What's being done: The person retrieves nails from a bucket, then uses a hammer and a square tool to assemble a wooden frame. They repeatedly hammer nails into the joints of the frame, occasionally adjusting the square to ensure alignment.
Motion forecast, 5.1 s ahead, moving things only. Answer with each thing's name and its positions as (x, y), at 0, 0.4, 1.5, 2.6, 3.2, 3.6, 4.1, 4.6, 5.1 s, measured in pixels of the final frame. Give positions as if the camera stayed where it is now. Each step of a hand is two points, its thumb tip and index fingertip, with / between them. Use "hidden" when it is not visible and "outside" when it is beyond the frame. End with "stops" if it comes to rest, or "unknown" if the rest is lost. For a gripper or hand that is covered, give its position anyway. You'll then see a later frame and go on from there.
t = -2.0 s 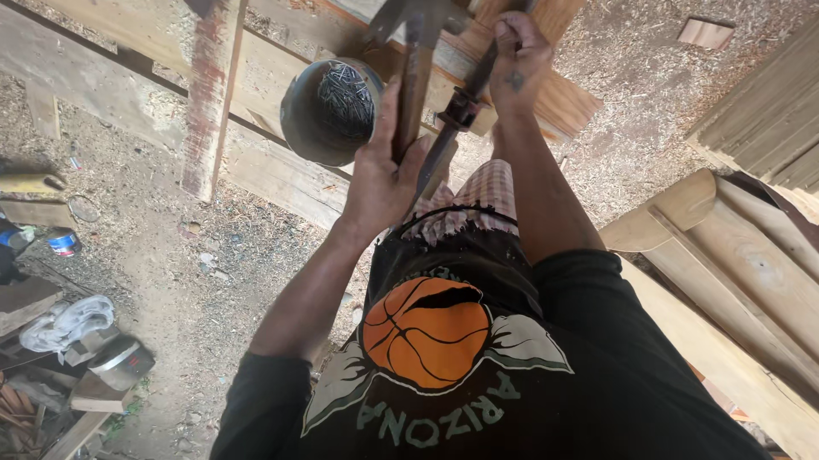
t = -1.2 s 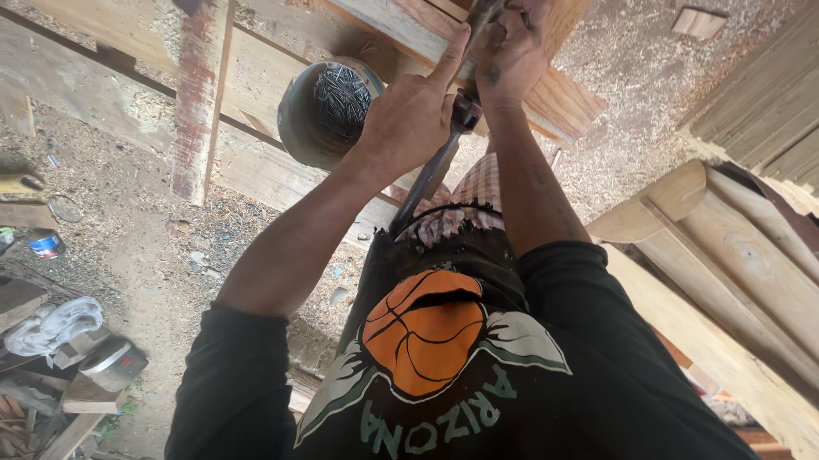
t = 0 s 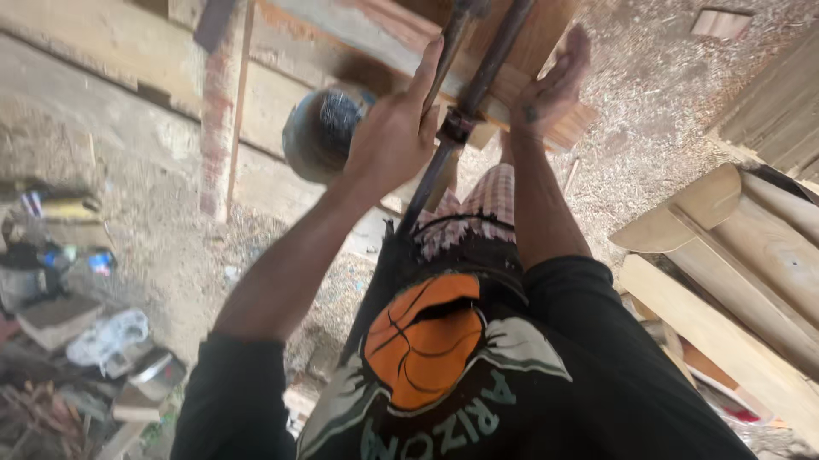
claw hammer: (449, 45) (456, 28) (440, 72) (515, 69) (514, 51) (500, 52) (470, 92) (473, 110) (482, 118)
left hand: (436, 117)/(430, 45) (443, 108)/(431, 45) (429, 138)/(420, 89) (501, 124)/(491, 56) (491, 130)/(478, 78) (490, 130)/(471, 99) (488, 139)/(466, 130) (477, 159)/(449, 133) (478, 158)/(460, 149)
right hand: (574, 51)/(593, 17) (581, 50)/(577, 26) (575, 28)/(577, 12) (510, 64)/(513, 56) (539, 62)/(540, 53) (545, 53)/(545, 84) (550, 52)/(544, 82) (542, 48)/(536, 89) (547, 43)/(546, 63)

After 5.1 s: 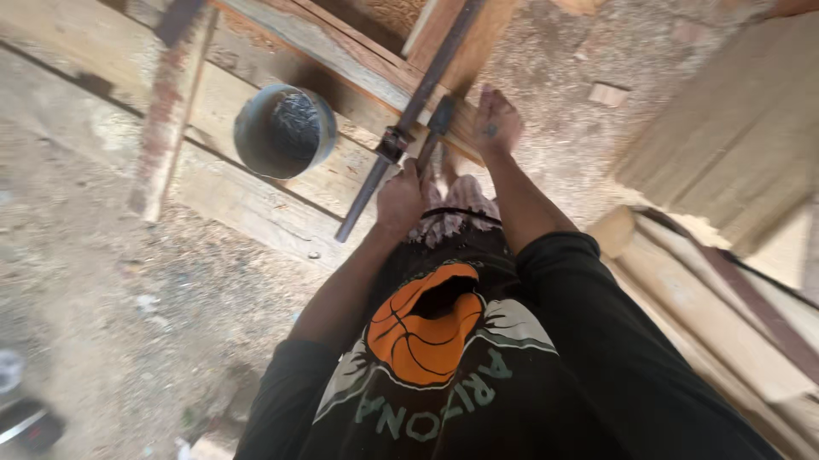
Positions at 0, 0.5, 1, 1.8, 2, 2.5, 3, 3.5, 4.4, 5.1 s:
claw hammer: (433, 138) (451, 144) (481, 138) (489, 124) (486, 127) (482, 131) (451, 79) (504, 21) (556, 2) outside
small bunch of steel nails: hidden hidden hidden hidden (290, 116) outside outside outside outside outside
left hand: (428, 173)/(412, 165) (450, 194)/(432, 172) (496, 180)/(479, 171) (499, 170)/(483, 153) (493, 172)/(478, 153) (511, 152)/(500, 161) (485, 72)/(492, 92) (542, 13)/(533, 33) outside outside
right hand: (487, 78)/(486, 97) (558, 30)/(549, 32) (294, 113)/(297, 115) (289, 137)/(271, 132) (289, 130)/(286, 125) outside outside outside outside outside

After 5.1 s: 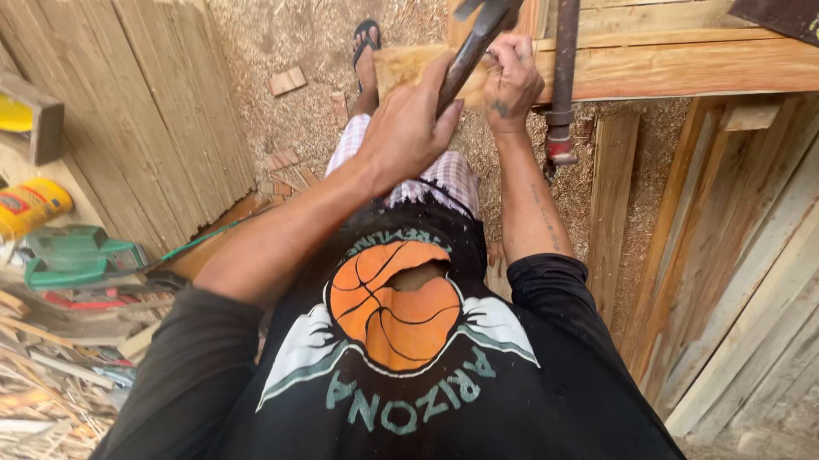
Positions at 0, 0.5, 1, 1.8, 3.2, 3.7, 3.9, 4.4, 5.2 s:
claw hammer: (467, 54) (433, 85) (451, 70) (450, 76) (417, 87) (414, 91) (409, 78) (459, 64) (479, 65)
small bunch of steel nails: (493, 55) (504, 58) (517, 62) hidden hidden hidden (417, 128) (513, 53) hidden
left hand: (456, 108)/(450, 60) (453, 109)/(435, 57) (443, 122)/(438, 93) (444, 127)/(436, 104) (418, 138)/(419, 139) (420, 148)/(420, 144) (423, 131)/(419, 132) (453, 110)/(443, 51) (473, 98)/(478, 34)
right hand: (484, 39)/(483, 45) (540, 17)/(528, 14) (534, 26)/(526, 15) (541, 26)/(527, 24) (421, 118)/(397, 131) (428, 104)/(392, 137) (410, 129)/(405, 143) (517, 36)/(512, 30) (504, 51)/(510, 45)

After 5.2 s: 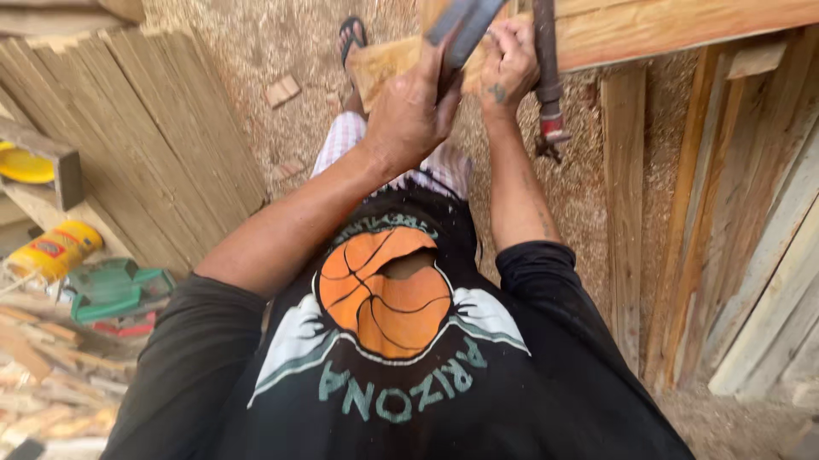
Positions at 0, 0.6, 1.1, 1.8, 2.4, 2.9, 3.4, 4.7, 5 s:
claw hammer: (458, 45) (465, 3) (412, 43) (421, 84) (440, 52) outside outside outside outside
left hand: (458, 80)/(452, 13) (456, 74)/(441, 37) (437, 97)/(427, 82) (419, 102)/(412, 80) (384, 50)/(393, 32) outside outside outside outside
right hand: (488, 24)/(492, 16) (527, 18)/(521, 3) (523, 16)/(521, 6) (514, 24)/(511, 17) (537, 71)/(528, 72) outside outside outside outside

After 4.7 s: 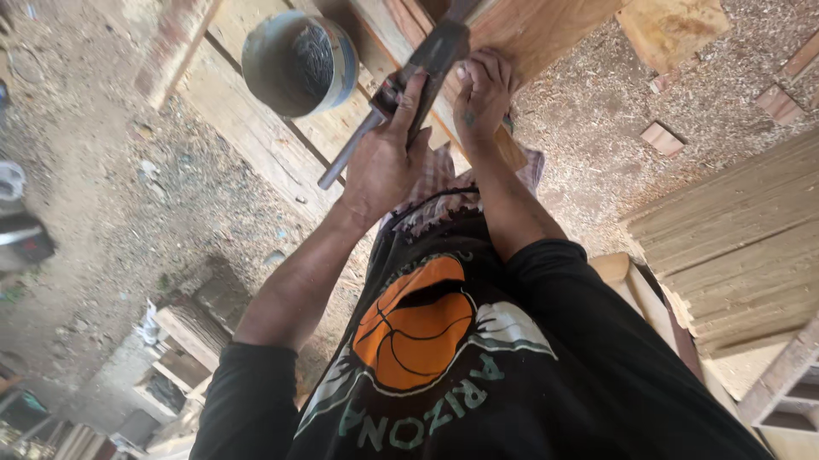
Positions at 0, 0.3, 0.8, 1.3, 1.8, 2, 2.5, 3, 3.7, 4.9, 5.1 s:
claw hammer: (431, 70) (451, 75) (458, 45) (423, 78) (435, 107) (453, 71) (430, 134) (454, 132) (444, 119) (465, 68) (449, 87)
left hand: (422, 136)/(408, 75) (434, 121)/(438, 56) (444, 111)/(433, 70) (433, 114)/(425, 79) (425, 134)/(413, 119) (432, 135)/(428, 121) (422, 159)/(413, 148) (441, 157)/(442, 146) (424, 153)/(422, 147) (438, 131)/(431, 89) (440, 127)/(428, 96)
right hand: (466, 69)/(463, 68) (472, 75)/(467, 69) (476, 73)/(473, 61) (493, 73)/(502, 43) (482, 69)/(503, 42) (499, 67)/(508, 43) (407, 21)/(406, 4) (363, 45)/(365, 46) (509, 1)/outside (478, 84)/(473, 82) (476, 90)/(473, 85)

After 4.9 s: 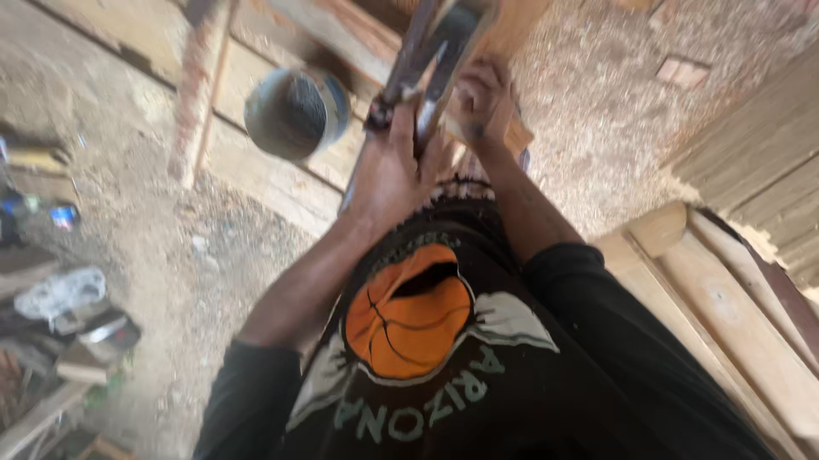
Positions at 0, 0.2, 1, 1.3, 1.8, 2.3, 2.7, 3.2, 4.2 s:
claw hammer: (442, 74) (433, 96) (432, 102) (424, 121) (410, 139) (400, 127) (434, 102) (530, 131) (513, 177)
left hand: (433, 140)/(416, 103) (435, 135)/(417, 110) (431, 148)/(418, 137) (425, 151)/(410, 143) (410, 169)/(398, 167) (424, 140)/(413, 135) (455, 115)/(440, 116) (540, 158)/(513, 145) (531, 177)/(523, 187)
right hand: (465, 84)/(459, 83) (464, 90)/(459, 86) (473, 79)/(482, 51) (470, 87)/(485, 59) (459, 78)/(478, 51) (579, 100)/(588, 78) (816, 280)/outside outside outside

